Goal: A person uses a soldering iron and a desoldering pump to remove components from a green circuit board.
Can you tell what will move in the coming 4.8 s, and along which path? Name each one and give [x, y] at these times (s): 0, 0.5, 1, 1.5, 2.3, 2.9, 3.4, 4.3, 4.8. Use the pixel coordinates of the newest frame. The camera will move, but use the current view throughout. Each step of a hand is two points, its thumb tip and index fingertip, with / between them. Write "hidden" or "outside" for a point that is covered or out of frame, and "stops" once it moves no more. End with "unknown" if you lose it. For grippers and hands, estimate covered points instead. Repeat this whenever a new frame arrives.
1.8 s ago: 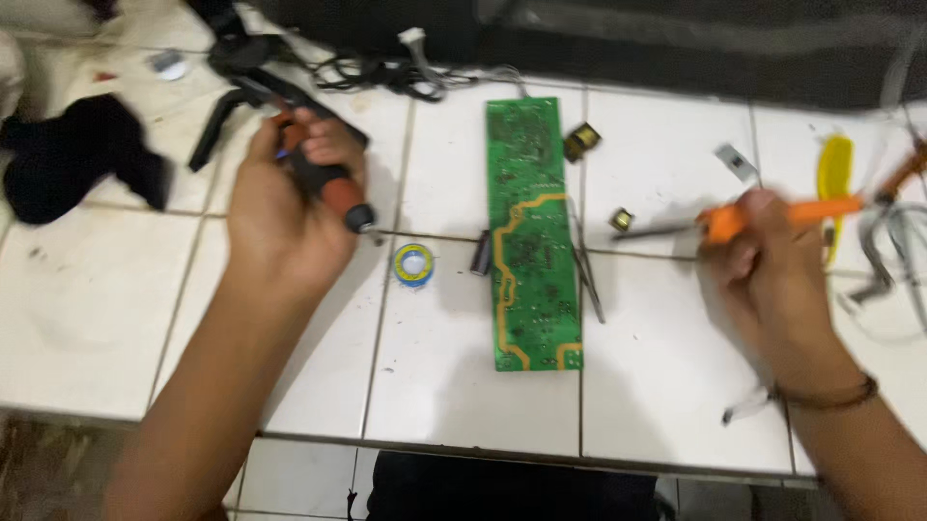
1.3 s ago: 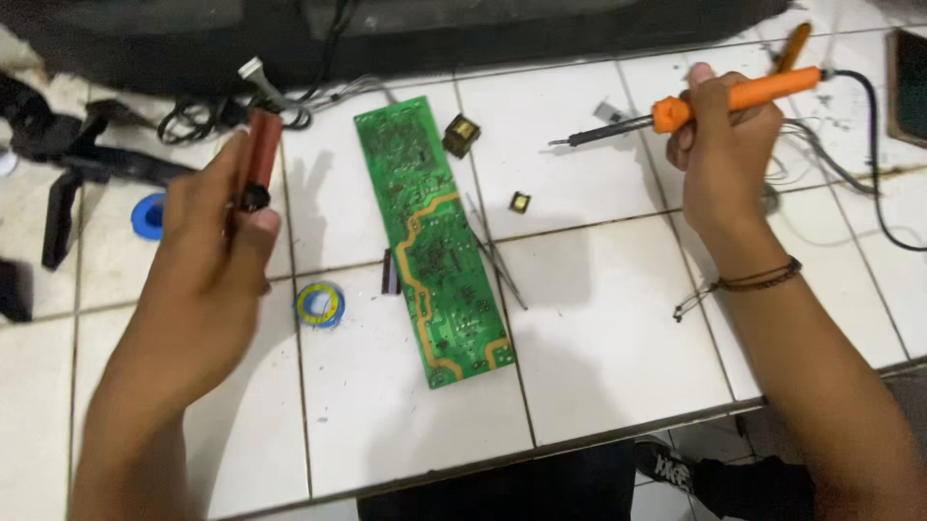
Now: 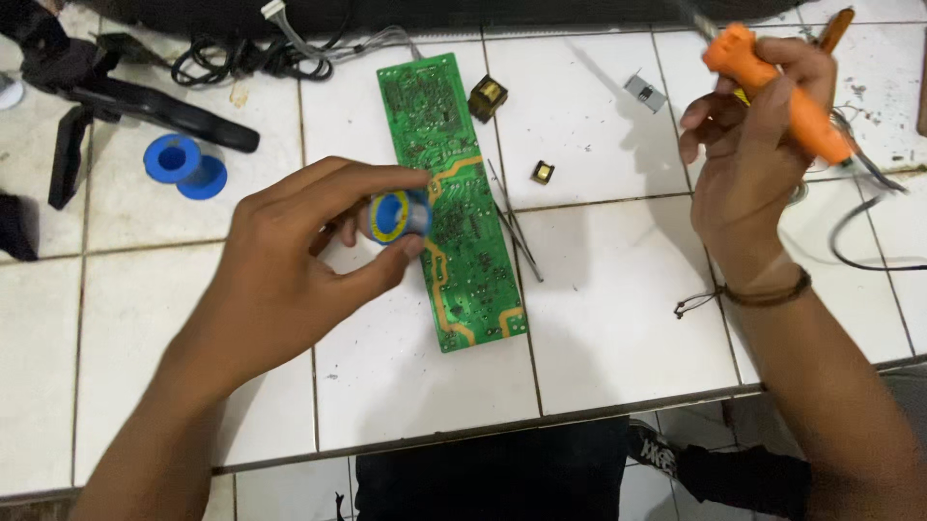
orange soldering iron: [746, 65] [643, 192] [583, 245] [625, 216] [617, 240] [637, 288] [629, 305] [620, 302] [620, 300]
solder spool with yellow label: [398, 217] [451, 326] [420, 303] [390, 280] [417, 314] [414, 317] [418, 318] stops
left hand: [423, 250]/[429, 186] [464, 282]/[469, 353] [510, 359]/[470, 364] [440, 269]/[435, 300] [459, 305]/[431, 309] [455, 316]/[430, 316] [462, 316]/[435, 319] [464, 318]/[444, 320] [462, 317]/[445, 321]
right hand: [786, 82]/[763, 66] [591, 313]/[641, 271] [536, 344]/[590, 330] [624, 307]/[645, 303] [622, 211]/[651, 236] [640, 255]/[696, 287] [637, 283]/[653, 298] [627, 271]/[652, 296] [617, 263]/[650, 316]

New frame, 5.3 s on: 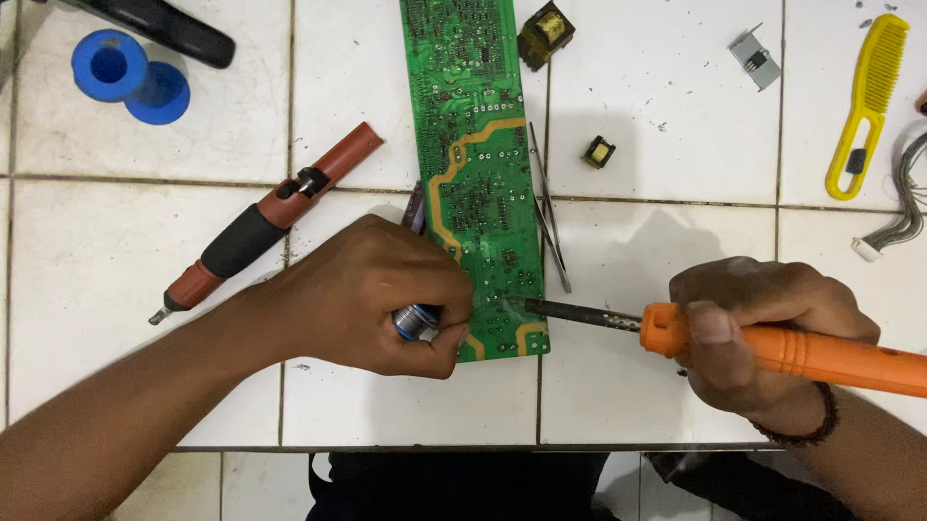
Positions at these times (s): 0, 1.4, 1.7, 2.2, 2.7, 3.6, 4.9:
red and black desoldering pump: [265, 221] [265, 221] [265, 221] [309, 179] [275, 204] [220, 349] [343, 423]
orange soldering iron: [681, 333] [668, 328] [664, 324] [667, 320] [670, 314] [663, 281] [660, 246]
solder spool with yellow label: [416, 320] [423, 323] [395, 309] hidden hidden [222, 138] [222, 138]
left hand: [461, 333]/[441, 336] [467, 324]/[446, 334] [470, 312]/[443, 312] [298, 157]/[273, 145] [313, 226]/[267, 179] [255, 466]/[293, 347] [403, 482]/[375, 449]
right hand: [707, 289]/[742, 363] [679, 297]/[703, 338] [669, 301]/[694, 331] [675, 299]/[707, 322] [671, 295]/[713, 324] [650, 265]/[675, 282] [642, 235]/[672, 246]

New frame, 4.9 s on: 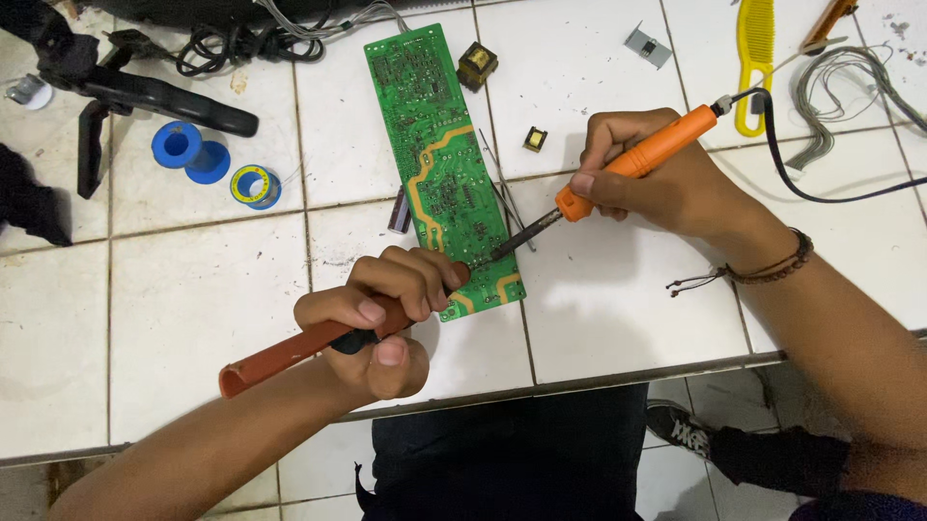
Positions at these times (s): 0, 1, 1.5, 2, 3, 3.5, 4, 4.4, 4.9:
red and black desoldering pump: [350, 330] [245, 337] [240, 309] [274, 277] [309, 200] [319, 205] [295, 178] [361, 348] [400, 375]
orange soldering iron: [588, 194] [674, 115] [609, 184] [607, 185] [616, 180] [601, 180] [597, 176] stops
left hand: [389, 343]/[368, 327] [232, 357]/[290, 322] [263, 273]/[297, 318] [255, 256]/[252, 286] [275, 156]/[298, 176] [288, 156]/[312, 178] [267, 174]/[281, 159] [372, 383]/[395, 364] [434, 396]/[422, 394]
right hand: [571, 188]/[598, 192] [668, 80]/[697, 106] [601, 155]/[630, 174] [601, 153]/[638, 169] [608, 150]/[645, 166] [586, 151]/[631, 172] [585, 151]/[627, 174] [584, 149]/[625, 176] [574, 150]/[620, 182]

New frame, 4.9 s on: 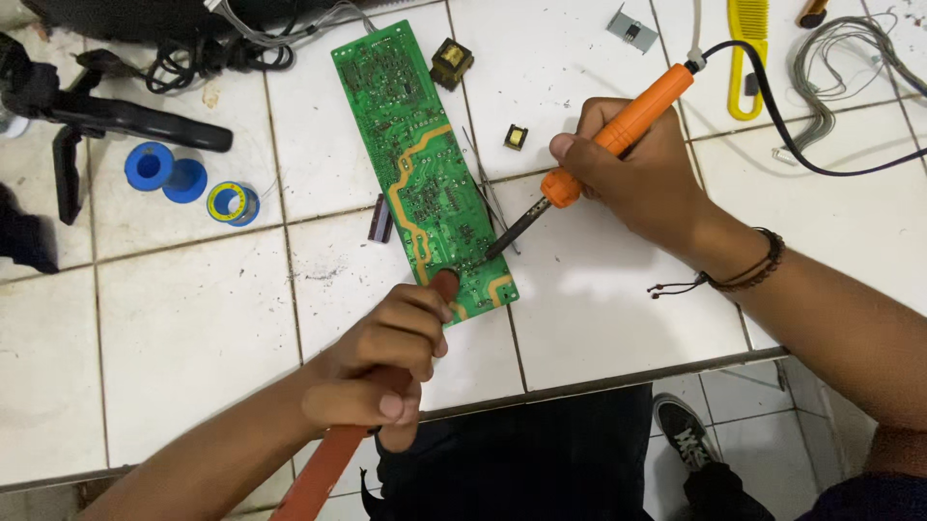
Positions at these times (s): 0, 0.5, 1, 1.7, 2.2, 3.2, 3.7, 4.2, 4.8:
red and black desoldering pump: [374, 398] [396, 393] [411, 388] [311, 320] [303, 275] [263, 223] stops
orange soldering iron: [572, 177] [574, 177] [575, 177] [596, 144] [617, 109] outside outside outside [741, 26]
left hand: [408, 420]/[395, 418] [419, 412]/[432, 402] [437, 423]/[430, 420] [319, 328]/[345, 351] [337, 288]/[325, 338] [322, 195]/[291, 125] [457, 304]/[461, 237] [462, 309]/[470, 252] [457, 316]/[454, 257]
right hand: [553, 147]/[602, 178] [552, 147]/[607, 178] [551, 147]/[606, 176] [588, 110]/[631, 145] [614, 67]/[625, 86] outside outside outside/[767, 1] outside/[788, 37]

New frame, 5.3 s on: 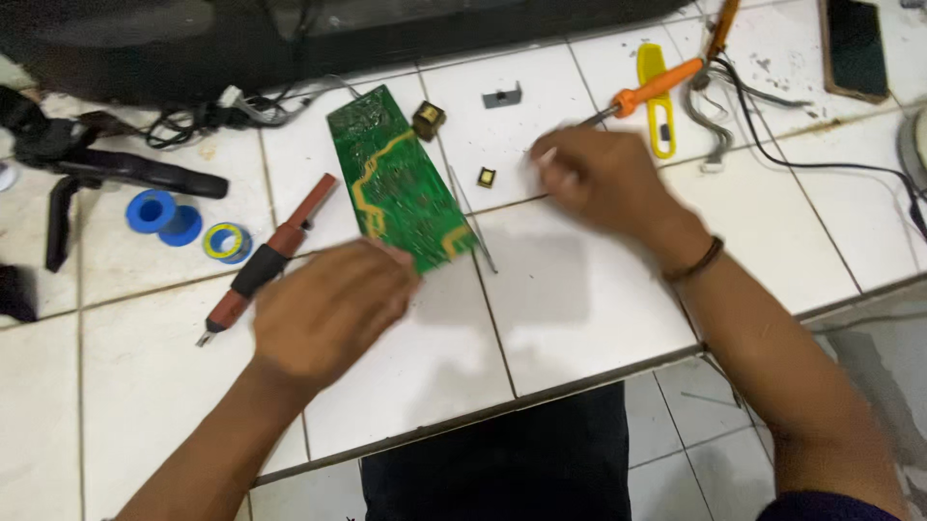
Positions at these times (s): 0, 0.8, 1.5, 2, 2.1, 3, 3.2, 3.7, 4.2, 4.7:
green and tan circuit board: [398, 181] [229, 127] [288, 159] [370, 216] [386, 220] [364, 231] [369, 230] [388, 238] [392, 238] [399, 241]
metal tweezers: [472, 221] [455, 250] [509, 178] [546, 156] [565, 137] [422, 282] [427, 284] stops
small copper coil: hidden [178, 126] [249, 159] [278, 192] [284, 198] [338, 257] [349, 253] [379, 275] stops
left hand: [406, 305]/[412, 285] [132, 198]/[34, 121] [306, 231]/[134, 160] [411, 329]/[295, 275] [421, 340]/[332, 291] [418, 322]/[288, 313] [424, 322]/[291, 286] [455, 342]/[339, 286] [450, 335]/[342, 288] [446, 340]/[342, 289]
right hand: [554, 169]/[535, 169] [477, 248]/[461, 233] [520, 201]/[528, 178] [550, 171]/[566, 149] [566, 151]/[567, 130] [459, 293]/[440, 277] [449, 293]/[449, 272] [469, 296]/[452, 271] [463, 296]/[450, 272] [458, 302]/[452, 274]

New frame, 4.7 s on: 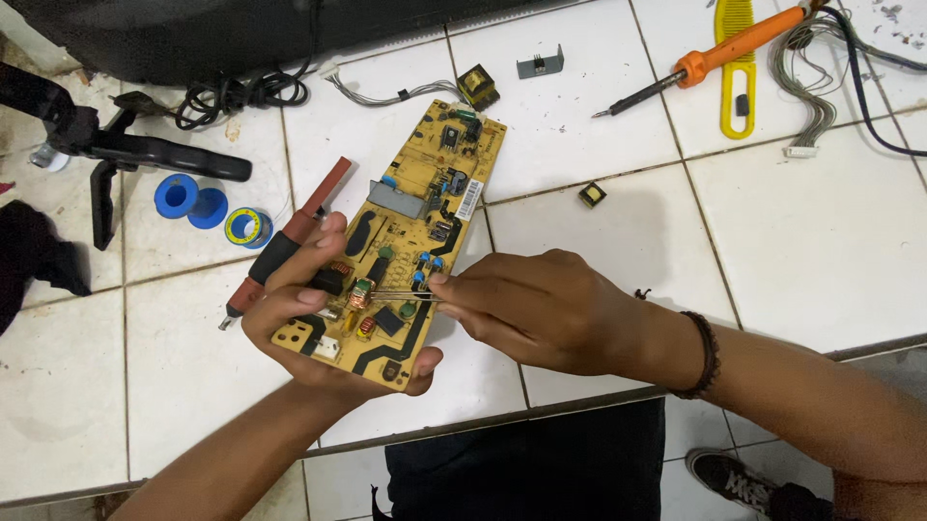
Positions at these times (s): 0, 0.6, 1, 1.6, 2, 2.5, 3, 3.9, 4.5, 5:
green and tan circuit board: [397, 243] [408, 235] [415, 217] [431, 204] [437, 206] [402, 237] [424, 239] [456, 219] [420, 209] [401, 239]
metal tweezers: [426, 295] [452, 298] [456, 289] [477, 282] [478, 286] [494, 277] [455, 298] [479, 310] [611, 137] [867, 72]
small copper coil: [361, 294] [378, 293] [405, 283] [391, 282] [381, 281] [368, 280] [397, 285] [490, 281] [645, 294] [645, 294]
left hand: [433, 363]/[317, 307] [452, 351]/[340, 303] [469, 334]/[385, 295] [472, 345]/[443, 293] [457, 347]/[441, 287] [436, 375]/[330, 284] [474, 389]/[363, 280] [487, 366]/[444, 308] [447, 331]/[355, 271] [440, 376]/[358, 315]
right hand: [455, 315]/[444, 289] [463, 320]/[447, 296] [476, 311]/[469, 293] [500, 288]/[494, 284] [505, 290]/[491, 280] [493, 305]/[485, 270] [497, 307]/[475, 295] [525, 332]/[497, 303] [603, 160]/[607, 134] [791, 28]/[831, 119]

